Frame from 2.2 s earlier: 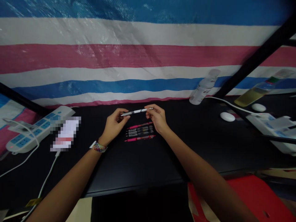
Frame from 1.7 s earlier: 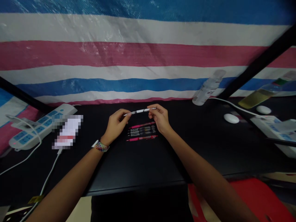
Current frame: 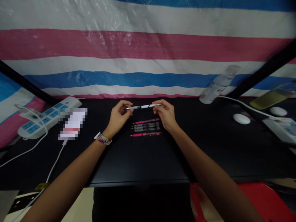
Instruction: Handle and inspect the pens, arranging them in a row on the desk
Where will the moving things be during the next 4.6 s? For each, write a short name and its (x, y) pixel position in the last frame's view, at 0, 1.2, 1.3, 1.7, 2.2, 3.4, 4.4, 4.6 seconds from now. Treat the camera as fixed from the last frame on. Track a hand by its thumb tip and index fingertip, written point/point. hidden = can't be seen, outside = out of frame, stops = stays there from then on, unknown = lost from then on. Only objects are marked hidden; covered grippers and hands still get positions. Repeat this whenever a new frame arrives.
white pen with gray grip: (144, 107) (151, 104) (151, 103) (152, 103) (151, 105) (143, 107) stops
right hand: (154, 105)/(153, 104) (160, 102)/(160, 101) (161, 102)/(161, 101) (162, 102)/(162, 101) (161, 102)/(160, 102) (152, 107)/(151, 104) stops

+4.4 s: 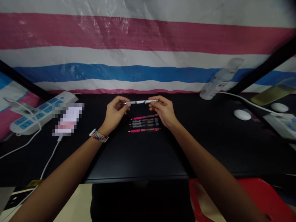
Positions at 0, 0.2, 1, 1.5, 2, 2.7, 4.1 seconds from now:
white pen with gray grip: (141, 102) (141, 102) (141, 102) (141, 102) (141, 103) (141, 101) (146, 98)
right hand: (150, 101)/(149, 99) (150, 101)/(149, 99) (150, 101)/(149, 99) (149, 102)/(148, 100) (149, 102)/(148, 100) (157, 97)/(148, 96) (162, 93)/(155, 96)

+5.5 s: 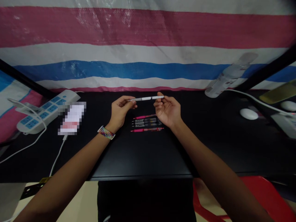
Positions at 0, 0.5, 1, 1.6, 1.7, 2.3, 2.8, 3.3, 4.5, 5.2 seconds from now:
white pen with gray grip: (147, 99) (148, 99) (148, 99) (148, 98) (148, 99) (148, 98) (147, 108) (148, 113) stops
left hand: (136, 100)/(135, 98) (138, 101)/(135, 99) (138, 101)/(136, 100) (138, 101)/(137, 100) (138, 101)/(137, 100) (139, 102)/(136, 101) (140, 111)/(140, 109) (139, 115)/(141, 116) (140, 109)/(143, 113) (139, 108)/(141, 112)
right hand: (163, 96)/(157, 95) (163, 96)/(159, 94) (166, 93)/(157, 92) (164, 92)/(156, 93) (163, 94)/(157, 94) (164, 94)/(158, 93) (156, 107)/(153, 107) (156, 112)/(152, 114) (150, 111)/(146, 113) (140, 129)/(144, 133)

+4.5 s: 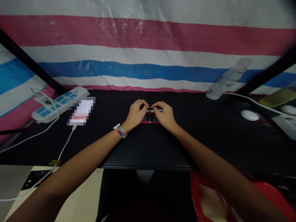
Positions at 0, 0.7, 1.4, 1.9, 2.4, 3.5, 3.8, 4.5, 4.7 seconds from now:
pink retractable pen: (149, 122) (149, 123) (150, 123) (149, 120) (150, 104) (150, 99) (152, 99) stops
left hand: (145, 105)/(148, 109) (145, 104)/(146, 108) (147, 103)/(147, 108) (149, 105)/(148, 111) (146, 103)/(147, 106) (142, 98)/(142, 102) (143, 97)/(142, 105) (146, 98)/(145, 100) (143, 96)/(143, 103)
right hand: (154, 108)/(151, 109) (145, 122)/(149, 126) (145, 124)/(145, 125) (146, 121)/(144, 124) (155, 104)/(151, 102) (159, 98)/(159, 98) (160, 97)/(160, 96) stops

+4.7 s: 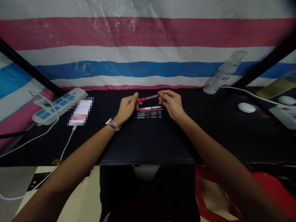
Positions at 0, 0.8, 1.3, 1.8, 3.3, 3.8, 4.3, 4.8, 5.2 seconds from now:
pink retractable pen: (149, 98) (151, 92) (151, 93) (149, 97) (148, 97) (148, 95) stops
left hand: (140, 94)/(141, 101) (135, 93)/(133, 91) (136, 93)/(134, 92) (142, 98)/(139, 97) (143, 99)/(142, 99) (141, 98)/(142, 96) stops
right hand: (158, 92)/(159, 93) (166, 91)/(165, 91) (166, 92)/(166, 92) (159, 94)/(159, 96) (159, 94)/(160, 95) (161, 88)/(155, 91) (164, 88)/(156, 89) stops

